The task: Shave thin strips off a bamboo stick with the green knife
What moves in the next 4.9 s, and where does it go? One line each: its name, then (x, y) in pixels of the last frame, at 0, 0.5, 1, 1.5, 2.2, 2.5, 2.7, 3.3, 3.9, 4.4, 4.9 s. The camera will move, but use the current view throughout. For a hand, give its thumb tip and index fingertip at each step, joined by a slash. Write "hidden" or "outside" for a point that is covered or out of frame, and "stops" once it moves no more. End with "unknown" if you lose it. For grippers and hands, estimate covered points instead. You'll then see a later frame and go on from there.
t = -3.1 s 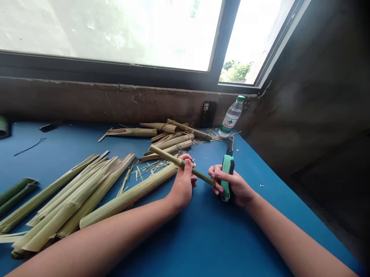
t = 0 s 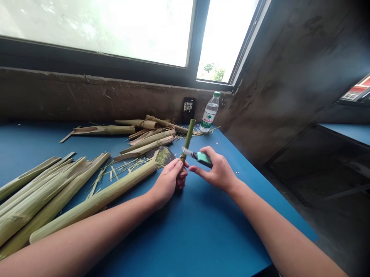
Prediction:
thin green bamboo stick: (184, 154) (188, 156) (189, 156) (189, 156) (191, 157) (192, 158) (192, 157) (192, 159) (191, 161) (191, 163) (195, 177)
green utility knife: (202, 158) (202, 166) (202, 165) (201, 165) (202, 166) (202, 167) (202, 167) (202, 167) (200, 163) (202, 164) (226, 151)
left hand: (185, 162)/(187, 168) (186, 163)/(188, 171) (188, 163)/(187, 172) (188, 164)/(187, 172) (189, 165)/(188, 175) (189, 166)/(188, 175) (189, 166)/(188, 175) (190, 166)/(188, 176) (191, 167)/(187, 176) (189, 166)/(186, 177) (196, 177)/(193, 190)
right hand: (196, 165)/(201, 160) (199, 169)/(207, 170) (201, 169)/(207, 171) (200, 169)/(205, 171) (201, 171)/(207, 174) (200, 171)/(206, 174) (200, 172)/(206, 174) (202, 169)/(206, 173) (205, 165)/(206, 166) (205, 164)/(206, 164) (227, 155)/(229, 157)

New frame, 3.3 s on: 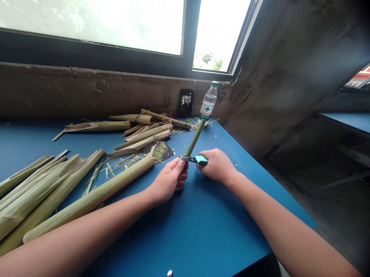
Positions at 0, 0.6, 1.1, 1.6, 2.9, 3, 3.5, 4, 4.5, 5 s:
thin green bamboo stick: (189, 152) (188, 154) (188, 156) (192, 171) (179, 155) (177, 155) (181, 155) stops
green utility knife: (200, 160) (198, 156) (200, 157) (225, 143) (237, 114) (216, 123) (199, 155) (203, 150) (196, 158) (196, 153)
left hand: (186, 160)/(185, 170) (188, 161)/(185, 170) (186, 160)/(183, 171) (193, 171)/(191, 183) (181, 156)/(182, 170) (178, 156)/(182, 168) (182, 159)/(184, 165) (185, 160)/(186, 163) (185, 160)/(184, 168) (184, 159)/(184, 167)
right hand: (200, 163)/(204, 166) (203, 159)/(204, 159) (204, 157)/(205, 157) (226, 148)/(227, 150) (230, 116)/(235, 121) (211, 126)/(217, 132) (193, 151)/(200, 157) (199, 149)/(208, 152) (196, 158)/(198, 160) (200, 153)/(200, 152)

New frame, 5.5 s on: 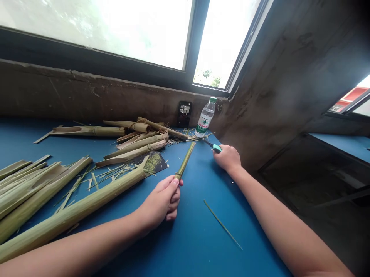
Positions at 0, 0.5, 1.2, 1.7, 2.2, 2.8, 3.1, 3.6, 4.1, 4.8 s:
green utility knife: (216, 148) (197, 167) (194, 168) (209, 148) (214, 150) (191, 173) (193, 168) (202, 153) (210, 152) (191, 173)
left hand: (182, 177)/(182, 184) (179, 173)/(181, 182) (185, 178)/(178, 188) (185, 182)/(176, 193) (180, 178)/(181, 186) (179, 178)/(179, 188) (180, 177)/(178, 188) (182, 178)/(177, 189) (184, 178)/(182, 186) (184, 178)/(179, 188)
right hand: (215, 150)/(217, 155) (196, 169)/(201, 172) (197, 169)/(198, 169) (210, 154)/(212, 155) (212, 153)/(215, 157) (193, 177)/(196, 177) (196, 171)/(198, 171) (208, 155)/(210, 155) (208, 154)/(211, 158) (191, 177)/(194, 180)

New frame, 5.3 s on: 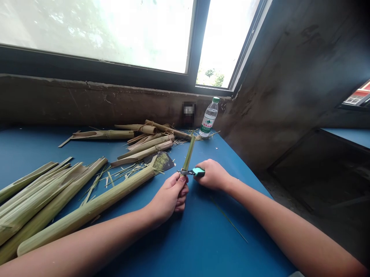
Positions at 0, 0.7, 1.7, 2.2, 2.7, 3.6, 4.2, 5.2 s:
thin green bamboo stick: (184, 170) (185, 170) (185, 171) (185, 172) (184, 173) (184, 169) (186, 171) (191, 175)
green utility knife: (198, 172) (198, 172) (197, 171) (198, 169) (204, 156) (203, 163) (197, 168) (224, 148)
left hand: (189, 175)/(186, 184) (188, 174)/(184, 184) (189, 174)/(186, 184) (189, 177)/(185, 186) (189, 177)/(184, 187) (185, 172)/(188, 182) (187, 175)/(185, 186) (193, 181)/(187, 195)
right hand: (198, 176)/(202, 178) (198, 177)/(203, 179) (198, 176)/(203, 178) (202, 171)/(205, 172) (208, 159)/(209, 159) (201, 166)/(205, 169) (202, 171)/(204, 172) (227, 150)/(229, 152)

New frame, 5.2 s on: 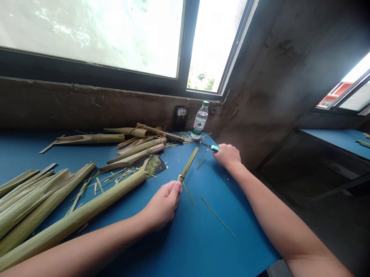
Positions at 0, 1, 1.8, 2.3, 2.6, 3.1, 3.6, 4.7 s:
thin green bamboo stick: (182, 177) (176, 171) (178, 171) (181, 176) (177, 172) (175, 171) (176, 171) (178, 174)
green utility knife: (214, 148) (191, 172) (192, 166) (215, 147) (211, 148) (190, 171) (190, 171) (219, 146)
left hand: (184, 182)/(178, 196) (178, 176)/(178, 186) (180, 175)/(177, 187) (182, 179)/(179, 193) (180, 177)/(178, 188) (177, 175)/(179, 185) (180, 177)/(174, 189) (181, 177)/(177, 190)
right hand: (217, 150)/(219, 153) (190, 176)/(195, 179) (195, 167)/(196, 167) (217, 150)/(219, 153) (210, 151)/(212, 155) (190, 174)/(194, 175) (191, 173)/(194, 174) (220, 149)/(222, 152)

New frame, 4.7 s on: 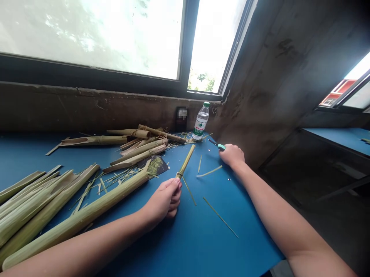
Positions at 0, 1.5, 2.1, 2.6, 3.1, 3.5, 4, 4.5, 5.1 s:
green utility knife: (221, 147) (192, 173) (189, 172) (204, 152) (208, 152) (190, 170) (191, 168) (214, 147) (189, 171)
left hand: (183, 178)/(179, 190) (181, 175)/(179, 181) (182, 178)/(178, 186) (183, 180)/(181, 188) (180, 175)/(176, 184) (177, 173)/(179, 181) (180, 175)/(179, 186) (181, 177)/(185, 188) (185, 179)/(180, 181)
right hand: (221, 150)/(224, 152) (192, 177)/(196, 181) (194, 174)/(195, 175) (206, 155)/(208, 157) (206, 154)/(210, 158) (192, 173)/(195, 173) (193, 170)/(195, 170) (214, 150)/(216, 154) (189, 175)/(193, 177)

